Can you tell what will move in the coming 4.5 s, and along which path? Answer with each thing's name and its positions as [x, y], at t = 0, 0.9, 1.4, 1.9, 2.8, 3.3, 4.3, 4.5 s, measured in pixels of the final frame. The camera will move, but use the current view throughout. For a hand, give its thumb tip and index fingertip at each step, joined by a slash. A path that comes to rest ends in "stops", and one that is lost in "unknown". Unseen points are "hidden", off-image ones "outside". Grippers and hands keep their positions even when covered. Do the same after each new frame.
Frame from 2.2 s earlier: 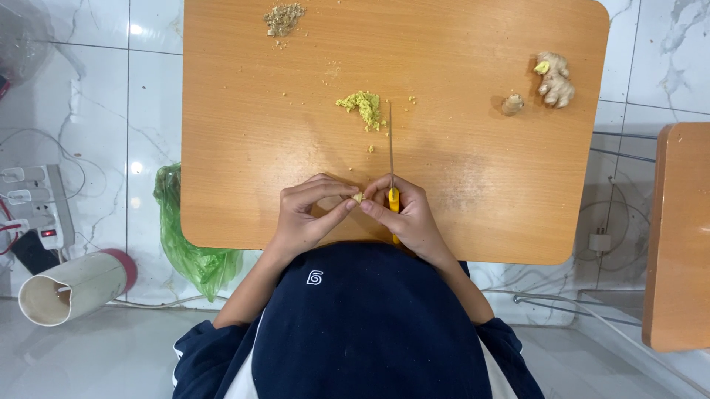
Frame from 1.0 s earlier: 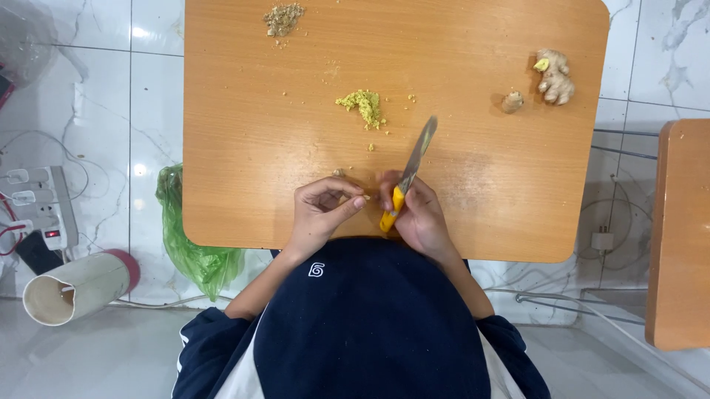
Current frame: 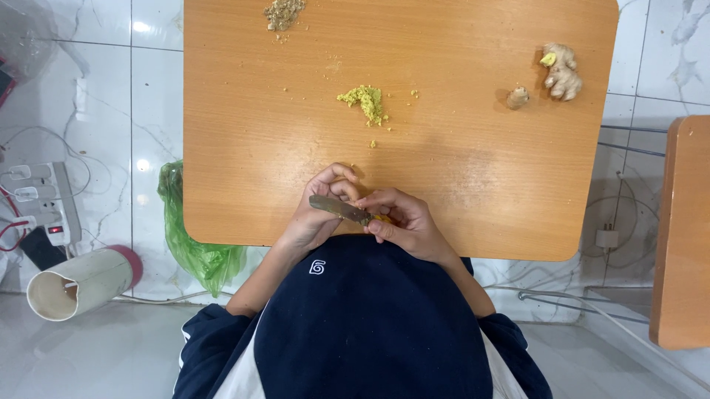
yellow-handled knife: [357, 215] [370, 209] [368, 205] [367, 201] [368, 194] stops
small peeled ginger piece: hidden [362, 201] [361, 199] [362, 195] [364, 189] stops
left hand: [355, 208]/[350, 177] [365, 207]/[353, 195] [364, 202]/[358, 194] [360, 192]/[357, 193] [358, 183]/[360, 191] [362, 188]/[361, 191] [361, 186]/[360, 185] [363, 186]/[361, 185]
right hand: [369, 222]/[361, 201] [382, 215]/[369, 201] [380, 212]/[368, 196] [377, 207]/[368, 194] [377, 201]/[367, 187] [378, 202]/[367, 187] [380, 200]/[364, 178] [379, 202]/[365, 179]

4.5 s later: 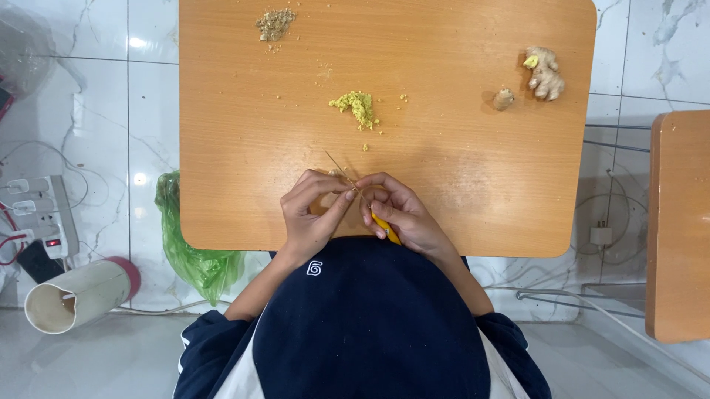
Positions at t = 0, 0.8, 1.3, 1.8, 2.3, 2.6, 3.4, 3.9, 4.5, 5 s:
yellow-handled knife: [363, 197] [362, 197] [360, 198] [360, 198] [354, 212] [352, 210] [350, 211] [352, 211] [352, 214] [355, 205]
small peeled ginger piece: [355, 188] [355, 191] [352, 191] [351, 190] [341, 194] [341, 193] [339, 194] [340, 194] [345, 198] [349, 197]
left hand: [354, 188]/[352, 187] [355, 189]/[353, 188] [354, 192]/[352, 188] [352, 189]/[349, 189] [346, 190]/[344, 188] [345, 193]/[347, 191] [339, 194]/[342, 194] [340, 195]/[343, 195] [351, 210]/[349, 200] [358, 199]/[356, 194]
right hand: [370, 203]/[357, 182] [370, 203]/[359, 183] [369, 204]/[355, 184] [370, 205]/[356, 188] [364, 219]/[353, 189] [361, 218]/[352, 192] [359, 221]/[349, 195] [359, 218]/[347, 192] [362, 221]/[352, 205] [367, 215]/[360, 196]

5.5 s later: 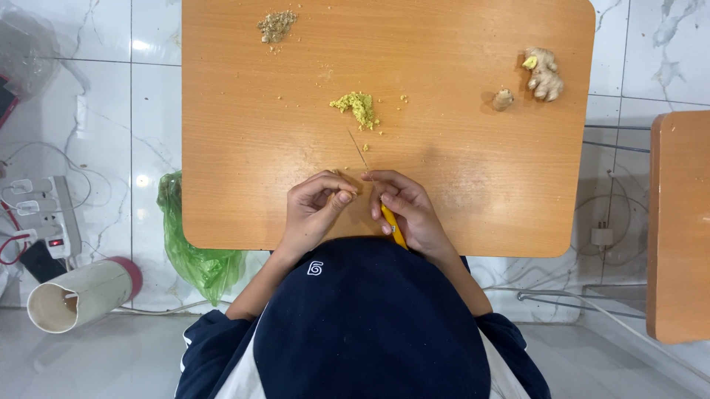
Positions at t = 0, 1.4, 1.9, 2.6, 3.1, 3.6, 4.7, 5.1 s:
yellow-handled knife: [376, 190] [360, 223] [365, 212] [363, 209] [367, 202] [388, 197] [405, 109] [409, 103]
left hand: [355, 193]/[357, 189] [323, 192]/[329, 202] [261, 18]/[262, 10] [280, 34]/[276, 35] [360, 114]/[351, 110] [351, 108]/[352, 108] [337, 124]/[334, 125] [343, 111]/[337, 117]
right hand: [382, 196]/[367, 174] [369, 226]/[338, 190] [372, 212]/[342, 180] [368, 209]/[343, 181] [370, 203]/[345, 181] [390, 197]/[380, 166] [395, 106]/[389, 110] [392, 98]/[390, 107]

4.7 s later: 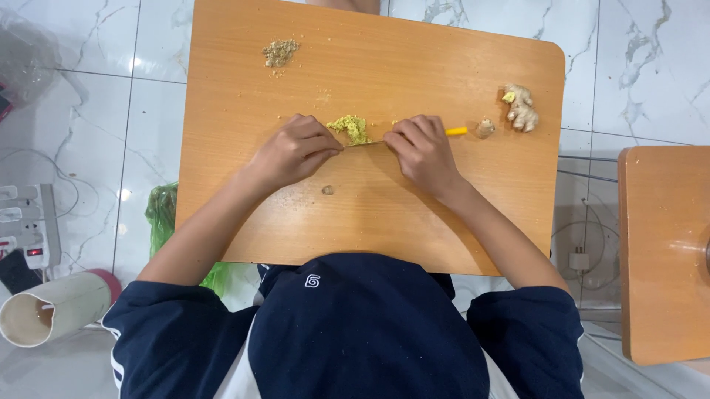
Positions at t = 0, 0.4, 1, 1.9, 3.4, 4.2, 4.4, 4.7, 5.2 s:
yellow-handled knife: [399, 139] [403, 134] [401, 128] [395, 127] [394, 100] [373, 127] [377, 122] [382, 127] [411, 129]
left hand: [337, 149]/[334, 150] [342, 138]/[336, 143] [342, 137]/[335, 141] [342, 135]/[334, 140] [338, 132]/[330, 136] [335, 128]/[339, 106] [335, 128]/[342, 115] [338, 131]/[344, 122] [338, 130]/[341, 130]
right hand: [390, 136]/[385, 139] [388, 128]/[385, 137] [389, 119]/[389, 130] [389, 123]/[389, 129] [373, 101]/[384, 106] [369, 129]/[374, 85] [370, 127]/[375, 81] [378, 130]/[379, 86] [404, 132]/[412, 109]

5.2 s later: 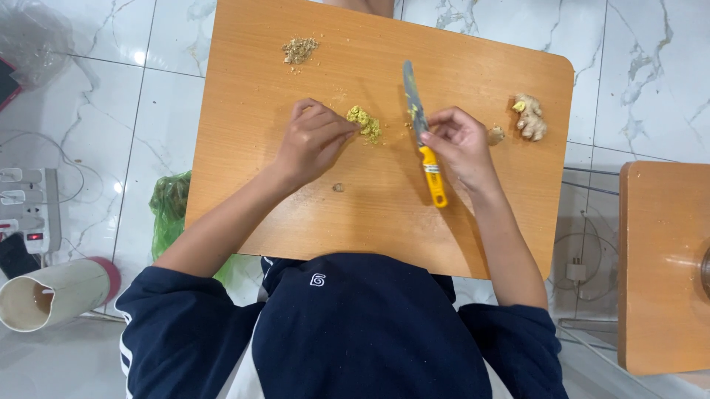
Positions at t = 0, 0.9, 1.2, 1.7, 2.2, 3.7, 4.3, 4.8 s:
yellow-handled knife: [424, 136] [410, 141] [418, 140] [410, 145] [401, 149] stops
left hand: [354, 132]/[357, 132] [344, 131]/[355, 109] [353, 134]/[363, 120] [352, 127]/[349, 121] [352, 138]/[341, 142] [344, 122]/[343, 127] stops
right hand: [417, 138]/[426, 116] [409, 141]/[407, 136] [417, 136]/[410, 133] [398, 136]/[396, 141] [388, 142]/[386, 147] [386, 139]/[385, 141] stops

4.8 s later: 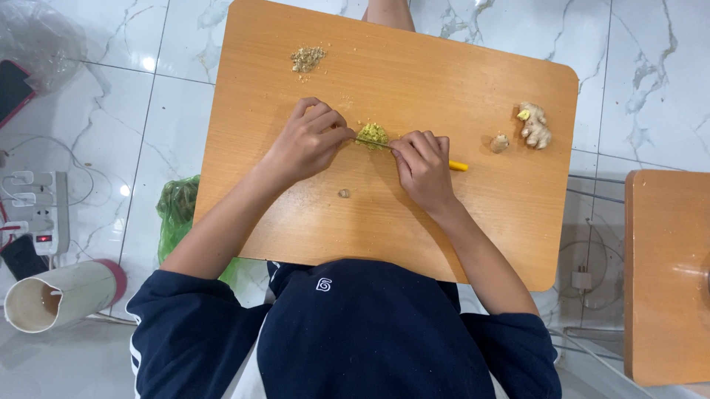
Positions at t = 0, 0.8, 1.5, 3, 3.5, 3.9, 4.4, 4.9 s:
right hand: [392, 145]/[390, 147] [398, 143]/[392, 149] [398, 141]/[387, 150] [400, 142]/[408, 147] stops

